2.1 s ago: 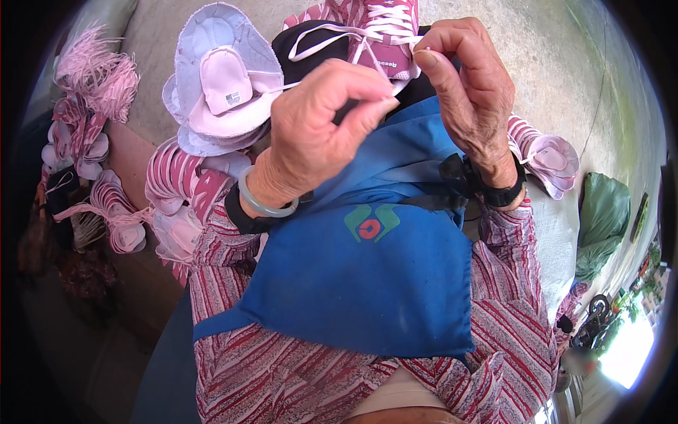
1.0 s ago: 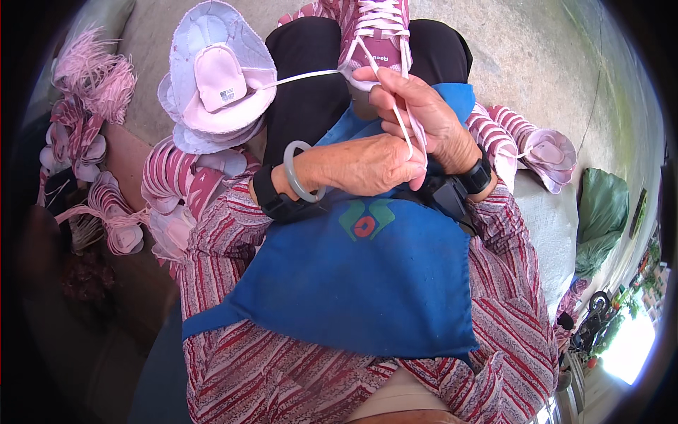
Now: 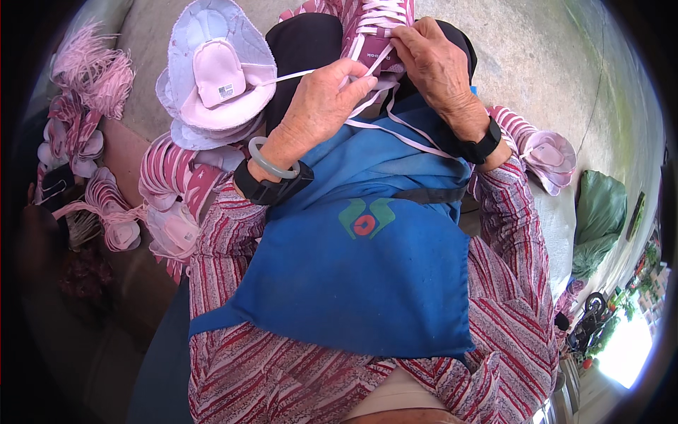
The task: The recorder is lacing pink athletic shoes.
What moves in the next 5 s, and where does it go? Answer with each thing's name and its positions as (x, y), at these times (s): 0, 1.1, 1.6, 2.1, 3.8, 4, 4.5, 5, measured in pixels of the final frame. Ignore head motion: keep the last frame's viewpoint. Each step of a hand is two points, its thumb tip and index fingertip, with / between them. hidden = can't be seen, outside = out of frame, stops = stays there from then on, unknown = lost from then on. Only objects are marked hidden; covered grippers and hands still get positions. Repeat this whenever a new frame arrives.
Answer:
pink shoe upper with lavender lining: (376, 32) (382, 40) (382, 40) (382, 40) (382, 40) (388, 41) stops
pale pink shoelace: (373, 69) (380, 28) (375, 38) (370, 31) (386, 28) stops
left hand: (371, 77)/(362, 73) (127, 35)/(131, 31) unknown
right hand: (398, 39)/(401, 27) (472, 11)/(457, 9) (485, 20)/(481, 12) (452, 69)/(450, 63) (438, 48)/(434, 45) (425, 42)/(424, 40) (421, 42)/(421, 39) (410, 41)/(414, 35)

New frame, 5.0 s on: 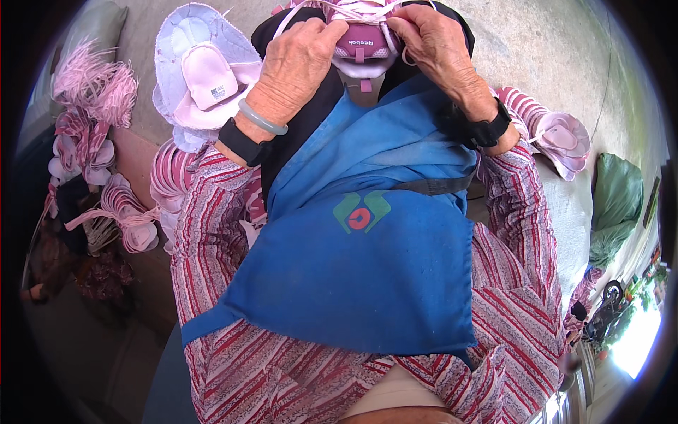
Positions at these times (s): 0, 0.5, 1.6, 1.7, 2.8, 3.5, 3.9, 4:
pink shoe upper with lavender lining: (362, 29) (375, 21) (359, 21) (358, 21) (362, 22) (366, 20) (364, 18) (373, 18)
pale pink shoelace: (360, 13) (354, 13) (353, 24) (349, 25) (383, 24) (387, 26) (394, 36) (403, 36)
left hand: (333, 34)/(344, 21) (380, 35)/(376, 28) (317, 2)/(311, 0) (320, 3)/(314, 2) (349, 25)/(337, 29) (369, 37)/(354, 25) outside outside
right hand: (390, 24)/(396, 18) (405, 35)/(396, 18) (329, 103)/(323, 99) (342, 92)/(331, 89) (545, 45)/(472, 41) (461, 89)/(426, 111) (488, 172)/(455, 179) (477, 178)/(446, 182)

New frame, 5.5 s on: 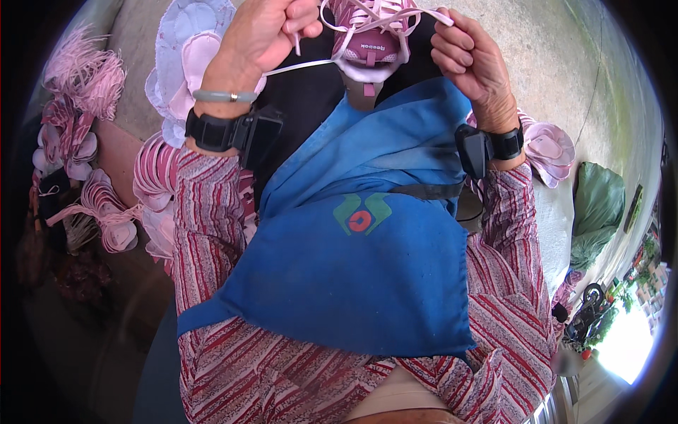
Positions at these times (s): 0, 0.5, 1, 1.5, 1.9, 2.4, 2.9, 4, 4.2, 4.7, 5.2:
pink shoe upper with lavender lining: (372, 32) (372, 32) (372, 32) (380, 32) (376, 38) (389, 32) (396, 32) (405, 11) (408, 11) (399, 4) (381, 6)
pale pink shoelace: (373, 19) (391, 23) (383, 25) (373, 23) (370, 28) (386, 23) (397, 23) (404, 19) (408, 22) (405, 17) (389, 17)
left hand: outside/(347, 5) (306, 7)/(323, 22) (330, 35)/(330, 35) (310, 36)/(310, 27) (337, 38)/(334, 32) (355, 30)/(352, 28) (370, 26)/(360, 24) (375, 38)/(373, 31) (379, 38)/(374, 32) (384, 39)/(376, 31) (399, 92)/(394, 75)
right hand: (472, 21)/(457, 26) (463, 40)/(455, 30) (435, 54)/(434, 45) (424, 43)/(423, 38) (416, 46)/(417, 41) (421, 55)/(431, 53) (432, 52)/(442, 47) (418, 60)/(416, 53) (401, 57)/(400, 52) (390, 50)/(391, 42) outside

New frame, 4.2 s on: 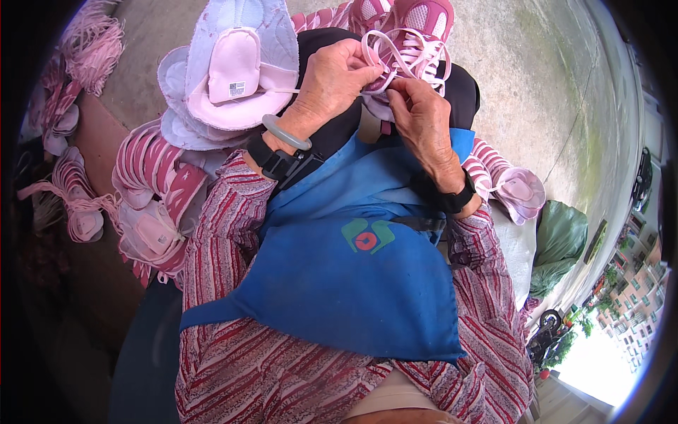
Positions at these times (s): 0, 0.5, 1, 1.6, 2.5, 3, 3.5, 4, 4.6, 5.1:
pink shoe upper with lavender lining: (415, 51) (411, 44) (392, 42) (382, 48) (241, 47) (248, 33) stops
pale pink shoelace: (408, 58) (407, 53) (390, 49) (348, 43) hidden hidden hidden hidden hidden hidden
pink shoe upper with lavender lining: hidden hidden hidden hidden (362, 46) (341, 40) (352, 56) (370, 61) (384, 49) (381, 67)
left hand: (378, 68)/(374, 61) (383, 71)/(377, 62) (386, 122)/(384, 105) (384, 95)/(373, 97) outside outside/(329, 9) (383, 32)/outside (385, 42)/outside (364, 119)/(393, 84) (292, 62)/(291, 33)
right hand: (396, 90)/(395, 85) (386, 82)/(388, 75) (431, 23)/(440, 10) (414, 32)/(397, 29) (388, 48)/(393, 46) (360, 69)/(366, 53) (354, 121)/(372, 95) (369, 106)/(388, 96) (393, 95)/(399, 84) (438, 101)/(437, 98)

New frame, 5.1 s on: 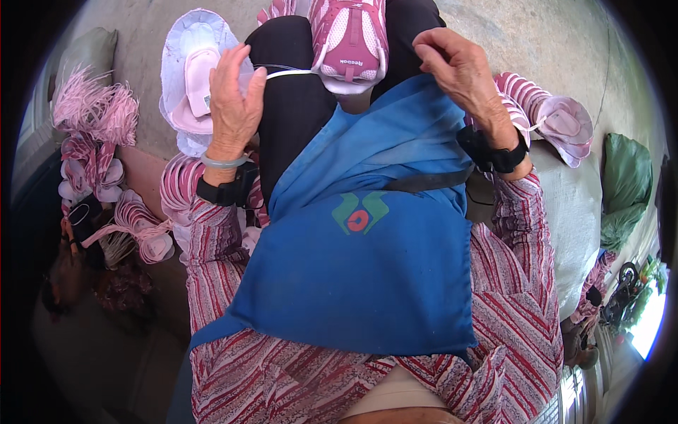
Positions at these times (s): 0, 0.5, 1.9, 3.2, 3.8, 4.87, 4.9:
pale pink shoelace: hidden hidden (441, 85) (454, 66) (315, 182) (396, 111) (397, 112)
left hand: (264, 73)/(251, 50) (317, 73)/(321, 64) (230, 122)/(227, 110) (235, 156)/(233, 145) (236, 37)/(283, 20) (258, 145)/(276, 145) (259, 148)/(275, 149)
right hand: (420, 51)/(421, 48) (526, 134)/(523, 130) (430, 109)/(431, 103) (484, 44)/(474, 43) (341, 207)/(334, 218) (467, 61)/(454, 55) (445, 78)/(439, 72)

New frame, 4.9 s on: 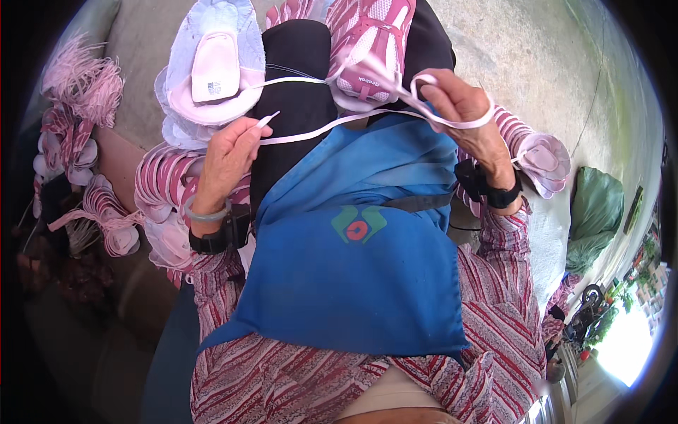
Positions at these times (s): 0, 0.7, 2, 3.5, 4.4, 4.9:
pink shoe upper with lavender lining: (372, 51) (372, 51) (377, 58) (385, 57) (383, 59) (385, 51)
left hand: (257, 125)/(271, 129) (235, 117)/(249, 113) (373, 35)/(357, 31) (381, 41)/(361, 41) (377, 51)/(360, 47) (383, 54)/(369, 42)
right hand: (444, 84)/(439, 78) (488, 96)/(487, 85) (408, 48)/(409, 39) (410, 49)/(414, 53) (405, 55)/(407, 51) (404, 46)/(403, 35)

